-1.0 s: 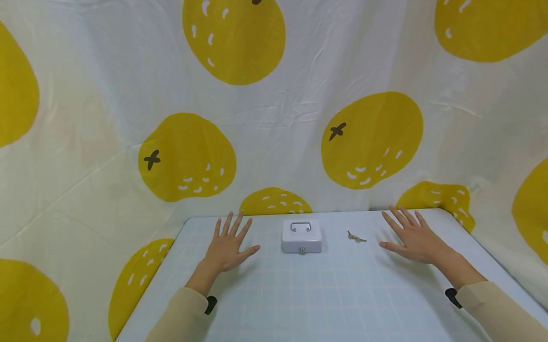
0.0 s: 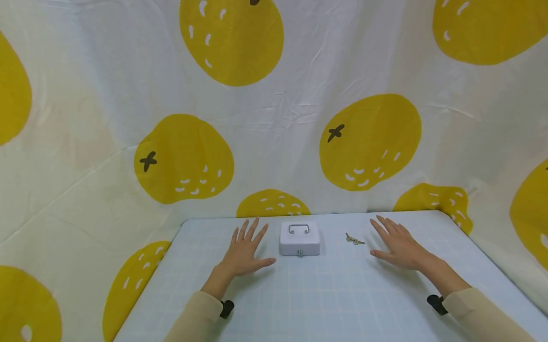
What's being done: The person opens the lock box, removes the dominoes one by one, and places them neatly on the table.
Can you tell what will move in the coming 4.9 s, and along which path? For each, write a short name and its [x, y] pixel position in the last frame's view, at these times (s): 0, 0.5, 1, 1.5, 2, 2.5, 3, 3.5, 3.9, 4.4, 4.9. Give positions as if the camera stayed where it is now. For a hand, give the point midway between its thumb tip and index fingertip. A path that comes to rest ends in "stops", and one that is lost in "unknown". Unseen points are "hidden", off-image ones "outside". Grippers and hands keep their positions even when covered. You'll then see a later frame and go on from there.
left hand: [269, 244] [278, 246] [284, 246] [285, 245] [284, 241] stops
right hand: [372, 239] [364, 242] [359, 241] [355, 241] [354, 242] [354, 242] [354, 241] [354, 242] [354, 242] [354, 242] [352, 239]

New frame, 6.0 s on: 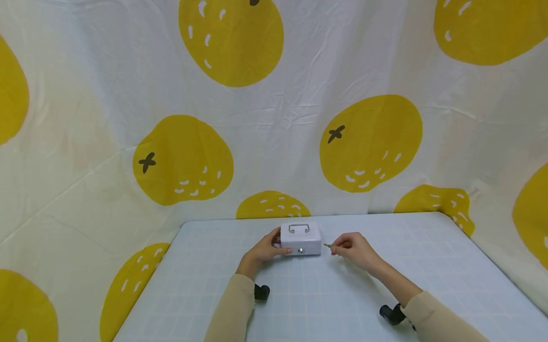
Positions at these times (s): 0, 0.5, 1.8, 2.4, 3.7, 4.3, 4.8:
small keys on a ring: [330, 247] [327, 251] [314, 256] [308, 254] stops
right hand: [332, 251] [327, 256] [312, 261] [308, 260] [301, 262] stops

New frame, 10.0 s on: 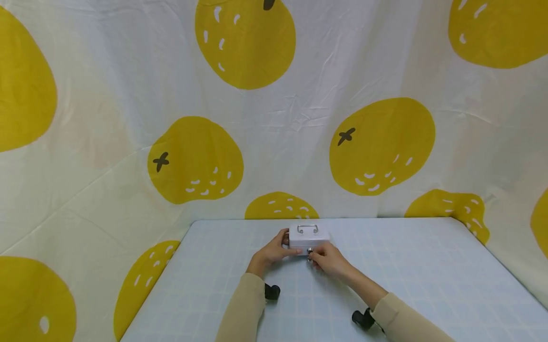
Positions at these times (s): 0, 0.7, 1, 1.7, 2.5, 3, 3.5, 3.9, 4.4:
right hand: [311, 262] [308, 262] [308, 261] [316, 265] [332, 247] [325, 240] [320, 240] stops

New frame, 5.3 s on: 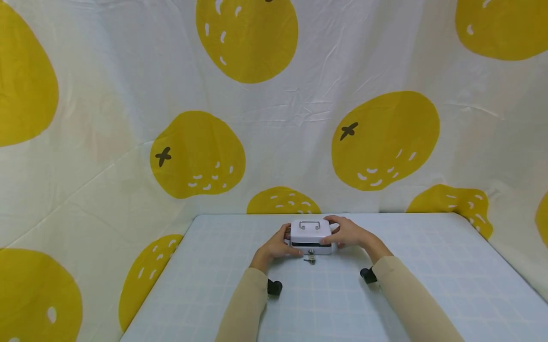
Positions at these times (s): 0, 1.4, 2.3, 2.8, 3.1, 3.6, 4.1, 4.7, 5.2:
right hand: [322, 232] [321, 215] [324, 215] [325, 213] [326, 212] [330, 210] [333, 212] [331, 220] [323, 229]

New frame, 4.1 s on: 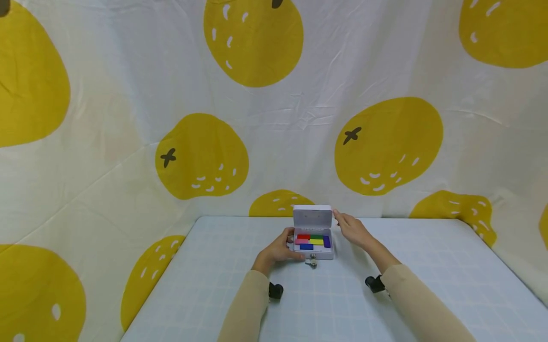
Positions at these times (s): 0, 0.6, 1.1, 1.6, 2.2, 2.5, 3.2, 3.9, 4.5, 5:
right hand: [336, 215] [334, 223] [325, 233] [313, 242] [307, 248] [308, 249] [306, 250] [306, 249] [304, 248] [302, 245]

